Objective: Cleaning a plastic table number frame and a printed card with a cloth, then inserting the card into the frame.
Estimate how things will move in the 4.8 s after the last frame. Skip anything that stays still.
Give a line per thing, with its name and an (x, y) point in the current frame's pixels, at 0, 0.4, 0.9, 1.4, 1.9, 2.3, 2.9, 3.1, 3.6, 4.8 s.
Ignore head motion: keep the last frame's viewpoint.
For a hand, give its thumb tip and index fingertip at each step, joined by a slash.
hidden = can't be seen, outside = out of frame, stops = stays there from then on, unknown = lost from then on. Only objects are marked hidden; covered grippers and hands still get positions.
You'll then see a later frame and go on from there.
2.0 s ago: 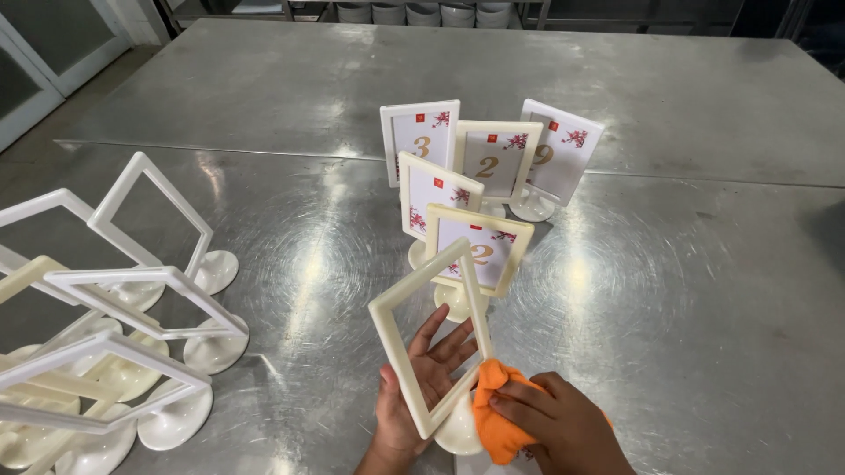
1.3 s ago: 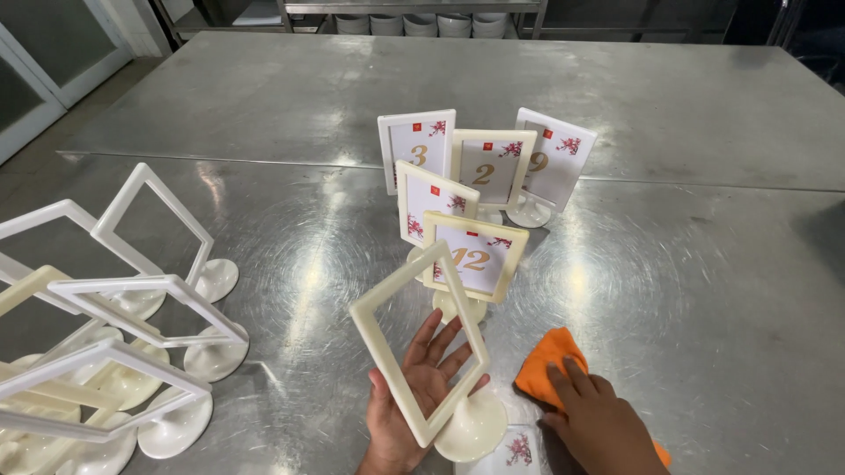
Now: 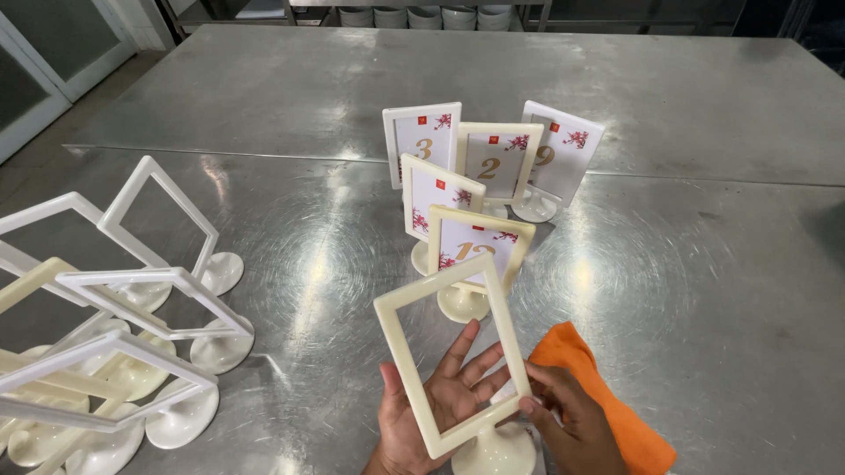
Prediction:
empty cream plastic frame stand: (454, 354) (434, 337) (476, 356) (450, 343) (455, 344) (442, 342) (442, 342) (450, 342) (451, 345) (468, 359)
orange cloth: (591, 389) (551, 370) (474, 455) (484, 434) (488, 444) (514, 408) (501, 395) (458, 438) (489, 421) (540, 368)
left hand: (375, 358)/(479, 325) (367, 344)/(451, 310) (423, 363)/(484, 330) (403, 355)/(465, 318) (408, 366)/(465, 316) (390, 359)/(458, 314) (388, 353)/(462, 315) (397, 356)/(465, 317) (401, 363)/(467, 319) (412, 363)/(479, 326)
right hand: (525, 405)/(521, 371) (575, 407)/(562, 361) (490, 443)/(487, 424) (484, 470)/(469, 442) (489, 469)/(484, 441) (533, 425)/(518, 392) (531, 422)/(504, 387) (476, 464)/(462, 440) (512, 439)/(492, 411) (559, 410)/(542, 362)

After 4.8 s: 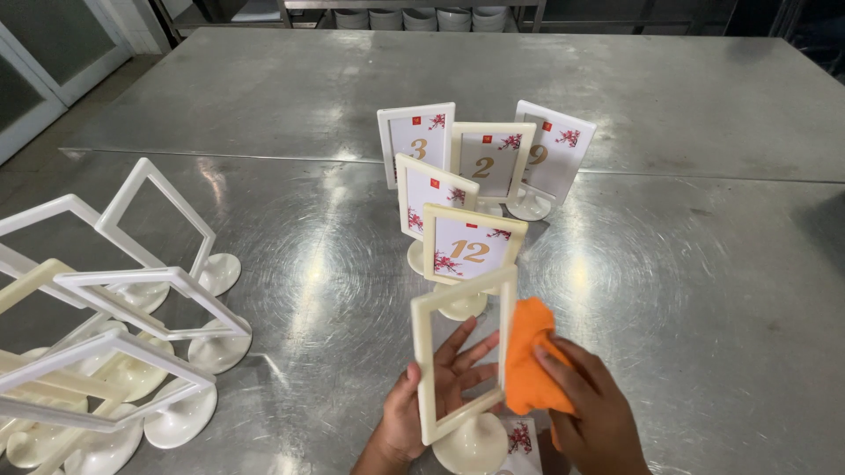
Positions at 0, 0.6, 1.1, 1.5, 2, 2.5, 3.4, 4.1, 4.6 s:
empty cream plastic frame stand: (465, 355) (455, 350) (467, 353) (483, 369) (491, 367) (502, 356) (461, 344) (449, 344) (438, 341)
orange cloth: (533, 360) (518, 369) (531, 339) (530, 316) (505, 335) (472, 356) (429, 424) (499, 405) (493, 411)
left hand: (409, 358)/(475, 323) (394, 352)/(469, 320) (414, 361)/(480, 333) (437, 384)/(481, 354) (443, 393)/(483, 350) (440, 368)/(488, 352) (403, 343)/(464, 313) (389, 358)/(472, 322) (385, 361)/(460, 319)
right hand: (556, 404)/(538, 357) (540, 403)/(515, 370) (560, 387)/(540, 335) (545, 352)/(535, 303) (520, 372)/(509, 330) (493, 404)/(478, 362) (447, 434)/(439, 399) (527, 428)/(500, 406) (520, 443)/(490, 414)

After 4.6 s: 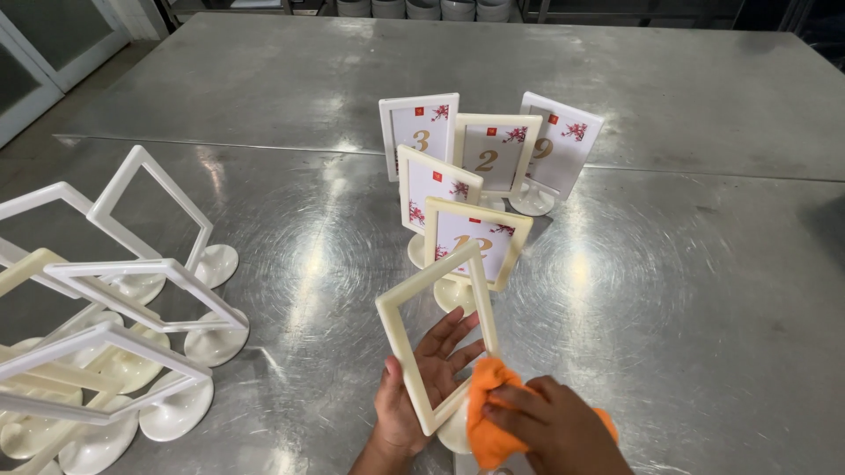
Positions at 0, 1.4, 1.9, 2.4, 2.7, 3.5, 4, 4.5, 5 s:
empty cream plastic frame stand: (440, 338) (519, 296) (507, 276) stops
orange cloth: (496, 413) (609, 394) (609, 394) (609, 394) (609, 394) (608, 370) (526, 361) (565, 355) (564, 359)
clear plastic sheet: hidden hidden (495, 442) (493, 426) (509, 400) (485, 379) (489, 394) (506, 396) (509, 397)
printed number 13 card: (523, 459) (523, 459) (523, 459) (494, 448) (504, 455) stops
left hand: (385, 357)/(462, 315) (459, 355)/(450, 305) (470, 348)/(437, 296) (487, 433)/(484, 397) (491, 389)/(510, 376) (435, 348)/(480, 328) (439, 362)/(506, 347) (459, 373)/(508, 358) (470, 377)/(518, 361)
right hand: (520, 440)/(490, 410) (547, 352)/(552, 322) (524, 368)/(523, 329) (520, 453)/(508, 395) (547, 395)/(534, 376) (596, 369)/(587, 328) (530, 394)/(508, 360) (560, 384)/(543, 343) (557, 387)/(560, 337)

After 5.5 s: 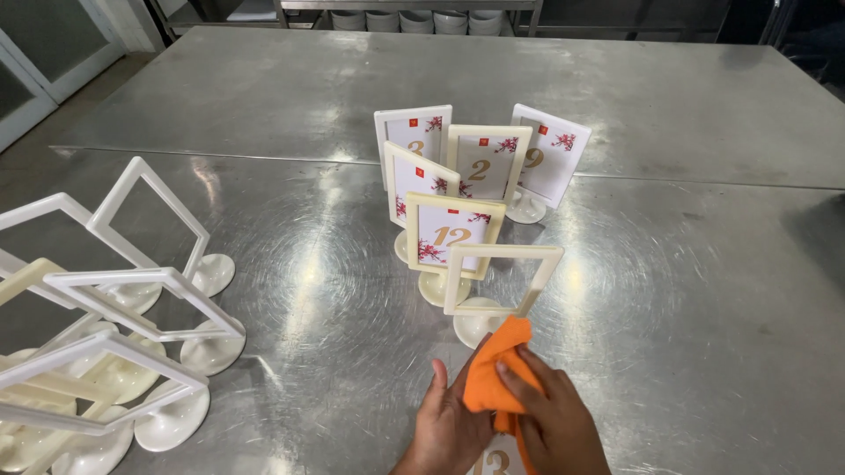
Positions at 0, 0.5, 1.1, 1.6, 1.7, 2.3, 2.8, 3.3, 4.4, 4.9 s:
orange cloth: (499, 372) (485, 388) (458, 432) (459, 431) (460, 432) (520, 366) (531, 364) (504, 374) (482, 399) (474, 407)
clear plastic sheet: (475, 397) (461, 393) (445, 386) (465, 396) (465, 397) (491, 403) (501, 404) (484, 401) (443, 386) (462, 397)
left hand: (432, 361)/(493, 341) (412, 351)/(479, 331) (391, 346)/(459, 320) (412, 356)/(481, 332) (413, 357)/(479, 331) (451, 373)/(505, 359) (464, 381)/(506, 365) (436, 364)/(490, 350) (389, 345)/(450, 314) (412, 358)/(484, 337)
right hand: (524, 404)/(501, 366) (509, 422)/(481, 389) (478, 463)/(454, 449) (481, 457)/(457, 445) (476, 457)/(454, 441) (547, 400)/(521, 360) (557, 397)/(534, 353) (529, 402)/(507, 367) (509, 425)/(480, 397) (509, 432)/(475, 407)

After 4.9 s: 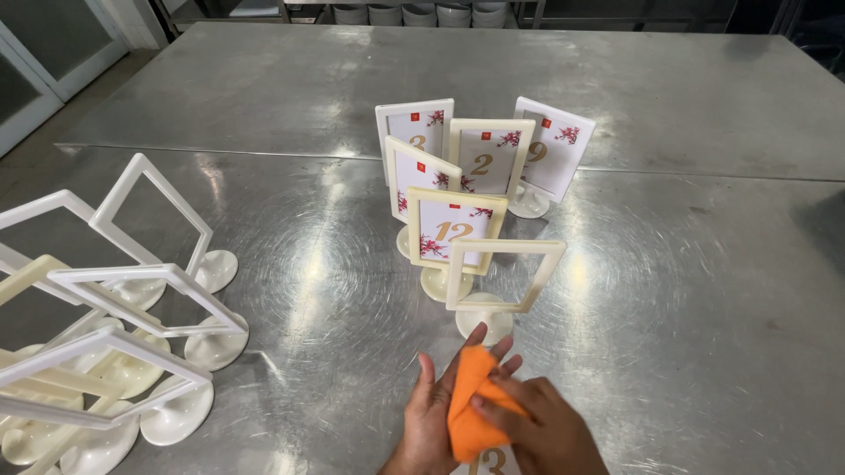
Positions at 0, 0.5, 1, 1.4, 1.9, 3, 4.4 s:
orange cloth: (477, 402) (494, 393) (554, 355) (583, 380) (583, 380) (478, 389) (520, 368)
clear plastic sheet: (465, 392) (487, 401) (495, 405) (496, 381) (480, 397) (466, 395) (493, 407)
left hand: (415, 353)/(487, 332) (446, 365)/(510, 355) (477, 372)/(494, 340) (471, 359)/(471, 335) (426, 369)/(480, 331) (414, 358)/(485, 331) (452, 376)/(513, 367)
right hand: (512, 426)/(478, 401) (509, 415)/(488, 389) (562, 382)/(563, 343) (531, 392)/(536, 349) (476, 442)/(455, 414) (494, 431)/(471, 400) (540, 405)/(519, 369)

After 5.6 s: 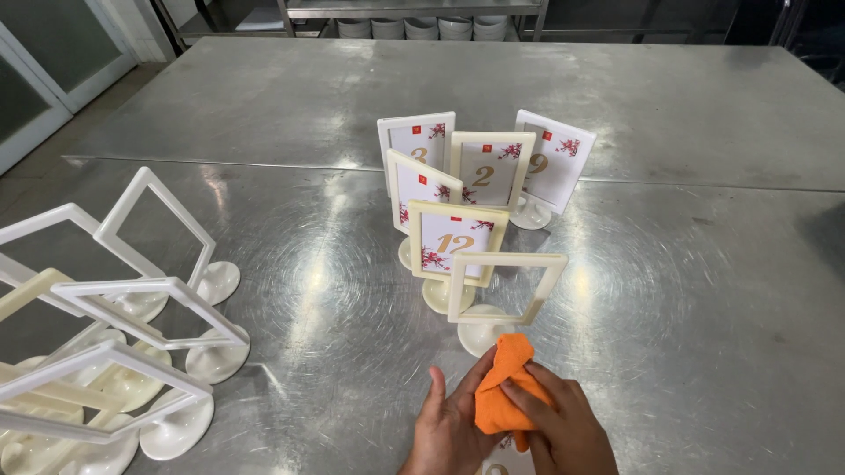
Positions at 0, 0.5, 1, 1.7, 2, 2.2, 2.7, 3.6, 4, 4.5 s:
orange cloth: (508, 388) (509, 388) (495, 402) (465, 428) (504, 393) (480, 419) (509, 393) (476, 419) (468, 423) (553, 366)
clear plastic sheet: (477, 406) (468, 404) (448, 398) (474, 408) (484, 411) (487, 415) (498, 422) (483, 414) (479, 408) (496, 411)
left hand: (428, 369)/(499, 356) (418, 364)/(490, 345) (392, 354)/(465, 330) (424, 367)/(499, 353) (437, 373)/(509, 362) (441, 377)/(514, 370) (456, 384)/(512, 373) (433, 372)/(507, 360) (435, 370)/(493, 351) (476, 382)/(487, 356)
right hand: (527, 425)/(505, 391) (531, 427)/(507, 391) (516, 442)/(492, 405) (486, 458)/(471, 433) (527, 425)/(502, 394) (507, 439)/(483, 417) (532, 422)/(510, 389) (495, 443)/(477, 416) (488, 458)/(467, 429) (557, 392)/(557, 364)

